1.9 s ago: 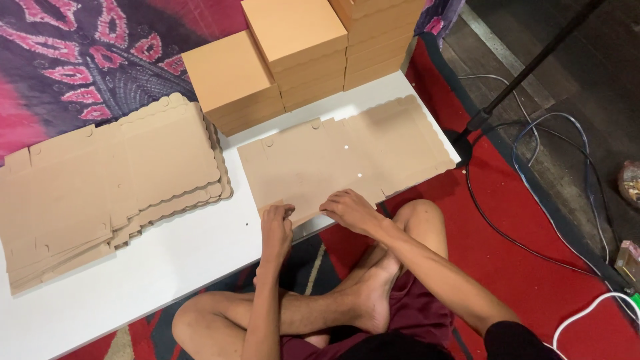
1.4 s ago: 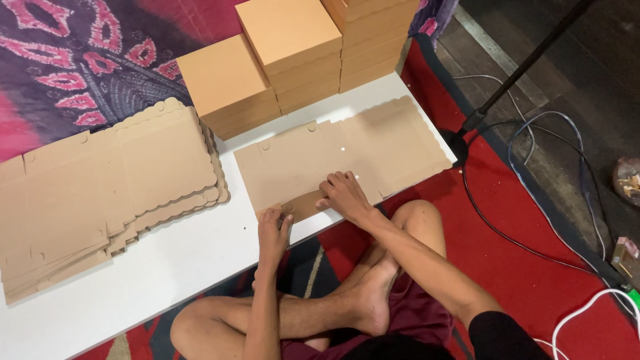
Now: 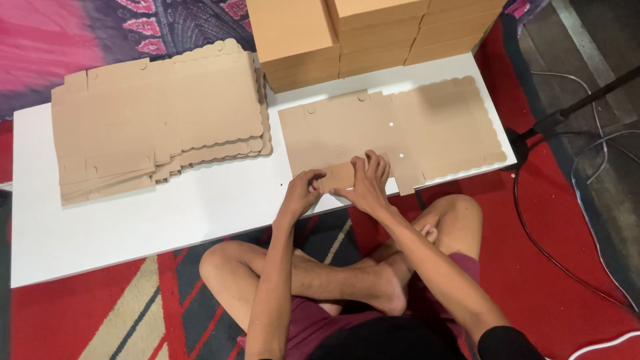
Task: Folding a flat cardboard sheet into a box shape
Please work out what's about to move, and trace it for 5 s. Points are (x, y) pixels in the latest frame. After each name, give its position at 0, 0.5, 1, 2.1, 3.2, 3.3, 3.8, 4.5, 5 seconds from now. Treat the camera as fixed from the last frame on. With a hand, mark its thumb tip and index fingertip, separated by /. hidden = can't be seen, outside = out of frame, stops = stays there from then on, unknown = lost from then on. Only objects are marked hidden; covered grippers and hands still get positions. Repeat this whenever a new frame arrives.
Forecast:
right hand: (330, 189)/(353, 164) (327, 193)/(361, 148) (375, 183)/(416, 133) (327, 191)/(345, 175) (392, 179)/(402, 166) (394, 178)/(401, 165) (328, 191)/(343, 178) (365, 185)/(394, 161) (390, 179)/(399, 165)

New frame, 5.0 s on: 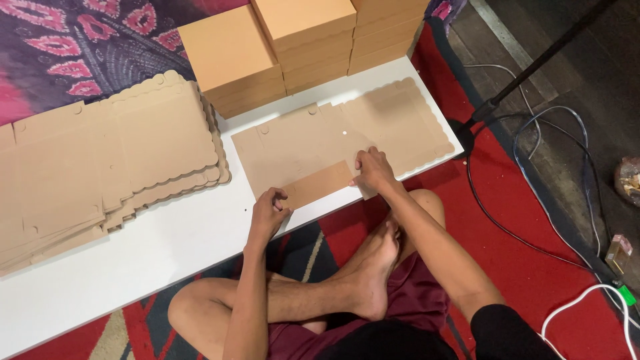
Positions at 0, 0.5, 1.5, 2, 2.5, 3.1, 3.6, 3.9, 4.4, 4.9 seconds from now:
right hand: (353, 185)/(359, 170) (338, 180)/(339, 176) (293, 208)/(302, 195) (308, 203)/(321, 184) (347, 188)/(359, 170) (349, 185)/(353, 171) (290, 210)/(300, 197) (303, 207)/(315, 187) (345, 190)/(359, 168) (354, 184)/(359, 173)

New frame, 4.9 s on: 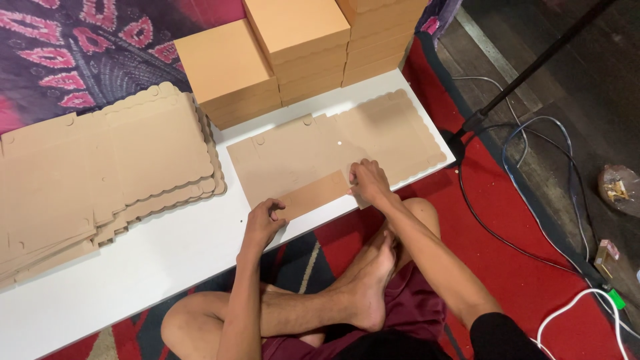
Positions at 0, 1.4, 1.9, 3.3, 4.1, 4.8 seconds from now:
right hand: (350, 193)/(355, 183) (322, 207)/(338, 184) (351, 194)/(360, 177) (310, 212)/(325, 191) (352, 194)/(359, 182) (289, 218)/(300, 202)

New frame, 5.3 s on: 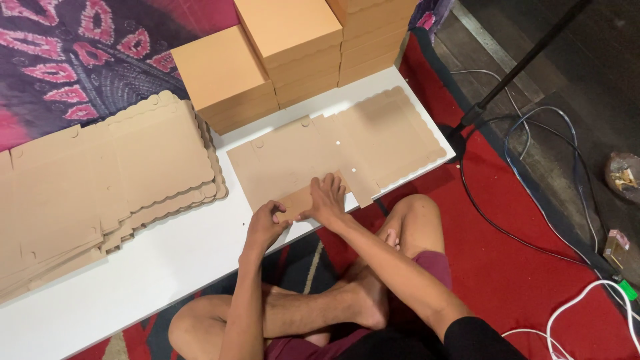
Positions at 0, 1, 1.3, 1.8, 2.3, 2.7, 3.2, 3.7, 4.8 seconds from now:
right hand: (299, 218)/(313, 195) (351, 192)/(358, 179) (305, 212)/(309, 204) (290, 220)/(301, 204) (332, 201)/(348, 179) (352, 193)/(363, 174) (292, 219)/(302, 204) (298, 218)/(312, 196) (296, 220)/(305, 208)

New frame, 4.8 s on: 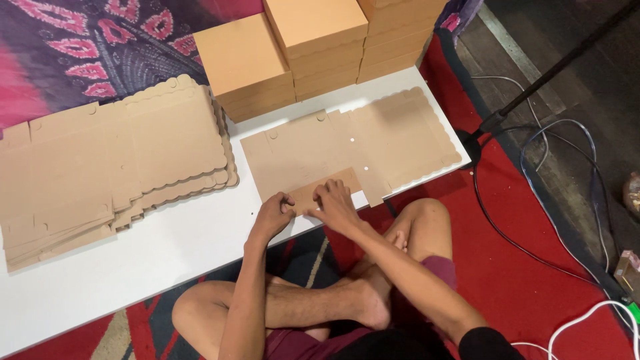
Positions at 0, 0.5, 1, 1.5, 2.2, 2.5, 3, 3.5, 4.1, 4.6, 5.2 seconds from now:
right hand: (307, 212)/(316, 201) (301, 215)/(316, 195) (348, 197)/(367, 174) (363, 192)/(375, 173) (300, 214)/(311, 197) (308, 213)/(319, 195) (347, 199)/(363, 177) (359, 190)/(362, 179) (304, 213)/(311, 200) (325, 206)/(342, 182) (362, 192)/(371, 176)

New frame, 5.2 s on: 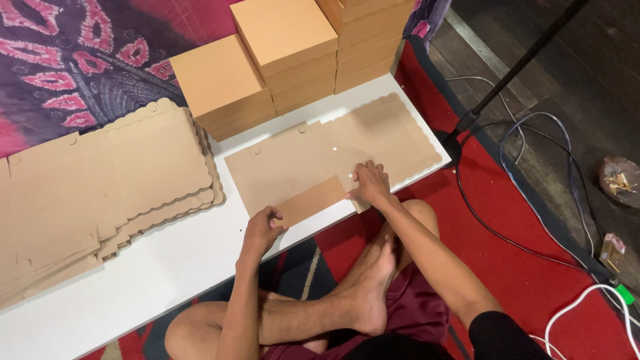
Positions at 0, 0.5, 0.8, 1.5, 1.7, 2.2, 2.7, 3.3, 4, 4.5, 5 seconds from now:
right hand: (348, 198)/(356, 182) (293, 225)/(298, 213) (290, 225)/(297, 212) (338, 202)/(354, 181) (347, 198)/(357, 180) (325, 203)/(324, 197) (290, 224)/(302, 209) (291, 224)/(301, 208) (345, 199)/(357, 182) (293, 222)/(301, 212) (286, 227)/(297, 211)

